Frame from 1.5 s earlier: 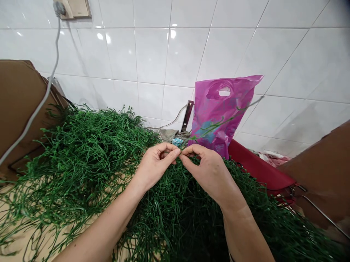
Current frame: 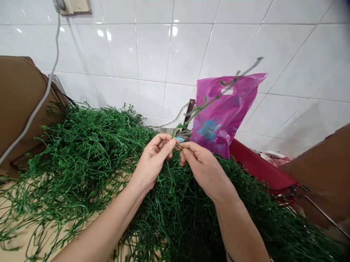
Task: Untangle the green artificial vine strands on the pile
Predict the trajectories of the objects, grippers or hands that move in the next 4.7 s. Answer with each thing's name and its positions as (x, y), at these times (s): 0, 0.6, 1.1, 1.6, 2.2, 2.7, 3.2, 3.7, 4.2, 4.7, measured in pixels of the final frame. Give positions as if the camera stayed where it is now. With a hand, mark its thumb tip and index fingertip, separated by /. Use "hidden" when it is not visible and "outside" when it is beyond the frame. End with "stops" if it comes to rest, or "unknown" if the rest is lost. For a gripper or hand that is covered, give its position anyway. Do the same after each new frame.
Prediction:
green artificial vine strand: (182, 127) (189, 150) (155, 146) (169, 120) (196, 147) (194, 148) (198, 153) (192, 137) (192, 144) (190, 142)
left hand: (179, 140)/(174, 143) (191, 161)/(190, 168) (156, 126)/(156, 128) (174, 134)/(172, 139) (180, 150)/(180, 154) (180, 157)/(180, 157) (181, 157)/(179, 162) (182, 149)/(177, 155) (178, 152)/(176, 156) (181, 153)/(176, 160)
right hand: (180, 150)/(177, 155) (197, 181)/(196, 196) (201, 168)/(193, 170) (172, 158)/(172, 160) (187, 152)/(191, 164) (186, 152)/(186, 161) (186, 158)/(184, 158) (200, 148)/(193, 148) (182, 148)/(178, 156) (180, 154)/(185, 153)

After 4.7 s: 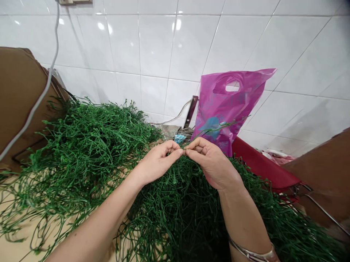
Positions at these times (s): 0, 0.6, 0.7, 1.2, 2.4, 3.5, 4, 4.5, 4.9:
green artificial vine strand: (194, 139) (194, 138) (191, 144) (190, 146) (188, 147) (187, 144) (185, 146) (200, 148) (193, 144)
left hand: (185, 150)/(179, 157) (186, 145)/(180, 151) (190, 148)/(181, 151) (188, 152)/(187, 153) (183, 148)/(185, 148) (171, 137)/(171, 140) (186, 150)/(187, 147) (185, 153)/(186, 156) (182, 146)/(187, 142)
right hand: (183, 151)/(188, 151) (202, 150)/(195, 150) (199, 145)/(192, 147) (193, 145)/(191, 150) (187, 148)/(185, 153) (207, 143)/(210, 145) (188, 147)/(186, 149) (220, 139)/(218, 140) (208, 142)/(202, 143)

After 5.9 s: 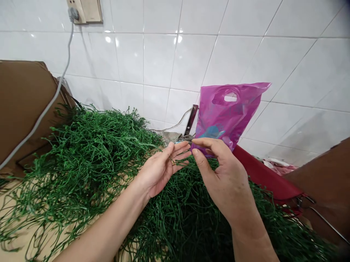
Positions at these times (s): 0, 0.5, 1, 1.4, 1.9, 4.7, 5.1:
green artificial vine strand: (159, 147) (149, 146) (135, 144) (138, 149) (140, 149) hidden hidden
green artificial vine strand: hidden hidden hidden hidden hidden (120, 121) (211, 174)
left hand: (175, 141)/(191, 143) (175, 143)/(183, 145) (178, 144)/(187, 151) (179, 143)/(191, 149) (174, 139)/(188, 145) (102, 73)/(114, 75) (202, 163)/(209, 162)
right hand: (194, 149)/(190, 143) (181, 158)/(175, 157) (181, 155)/(180, 154) (184, 153)/(179, 156) (182, 161)/(178, 163) (211, 206)/(197, 189) (174, 177)/(166, 157)

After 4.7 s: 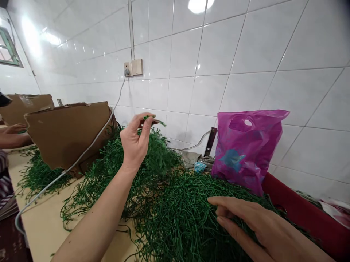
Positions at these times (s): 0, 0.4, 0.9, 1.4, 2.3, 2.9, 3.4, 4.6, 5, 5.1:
green artificial vine strand: (155, 142) (220, 189) (256, 170) (300, 178) (201, 170) (201, 177) (213, 179) (217, 168) (216, 174) (216, 176)
left hand: (149, 117)/(154, 116) (211, 177)/(218, 178) (161, 157)/(168, 144) (155, 155)/(153, 132) (197, 168)/(198, 168) (198, 164)/(194, 168) (209, 186)/(205, 184) (207, 171)/(203, 164) (213, 173)/(210, 173) (211, 176)/(209, 174)
right hand: (221, 219)/(210, 204) (190, 188)/(184, 172) (272, 162)/(255, 160) (343, 172)/(299, 152) (217, 171)/(218, 176) (210, 171)/(211, 174) (225, 169)/(230, 173) (252, 163)/(251, 164) (233, 171)/(230, 161) (231, 172)/(228, 162)

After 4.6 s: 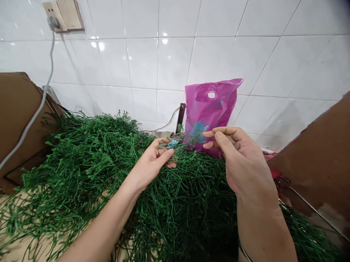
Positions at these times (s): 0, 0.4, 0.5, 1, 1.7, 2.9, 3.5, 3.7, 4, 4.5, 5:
green artificial vine strand: (185, 143) (184, 149) (184, 150) (182, 153) (196, 151) (179, 148) (182, 150) (181, 150) (180, 151) (181, 147) (180, 146)
left hand: (176, 148)/(172, 141) (180, 149)/(179, 149) (179, 152)/(178, 151) (176, 156)/(177, 153) (177, 159)/(175, 169) (182, 155)/(179, 160) (179, 151)/(180, 159) (180, 153)/(179, 157) (176, 158)/(177, 160) (177, 156)/(178, 156) (174, 146)/(173, 152)
right hand: (215, 131)/(214, 132) (199, 142)/(196, 133) (197, 144)/(194, 135) (189, 153)/(185, 154) (212, 132)/(218, 133) (198, 139)/(192, 137) (187, 152)/(185, 154) (185, 151)/(183, 147) (186, 154)/(183, 156) (182, 146)/(186, 148) (189, 143)/(189, 143)

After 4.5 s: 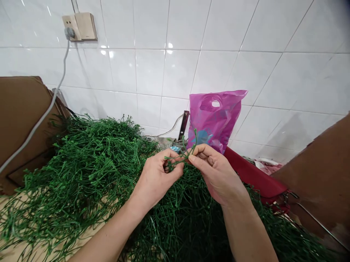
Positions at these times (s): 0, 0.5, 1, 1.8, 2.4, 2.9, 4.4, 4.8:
left hand: (182, 165)/(182, 164) (178, 154)/(178, 160) (178, 158)/(179, 160) (180, 162)/(179, 169) (181, 160)/(182, 161) (180, 157)/(181, 162) (184, 164)/(183, 159) (181, 163)/(179, 159)
right hand: (188, 155)/(191, 157) (194, 153)/(194, 152) (189, 159)/(179, 154) (211, 155)/(206, 156) (221, 152)/(210, 147) (228, 153)/(205, 141) (194, 155)/(184, 142) (188, 161)/(184, 162)

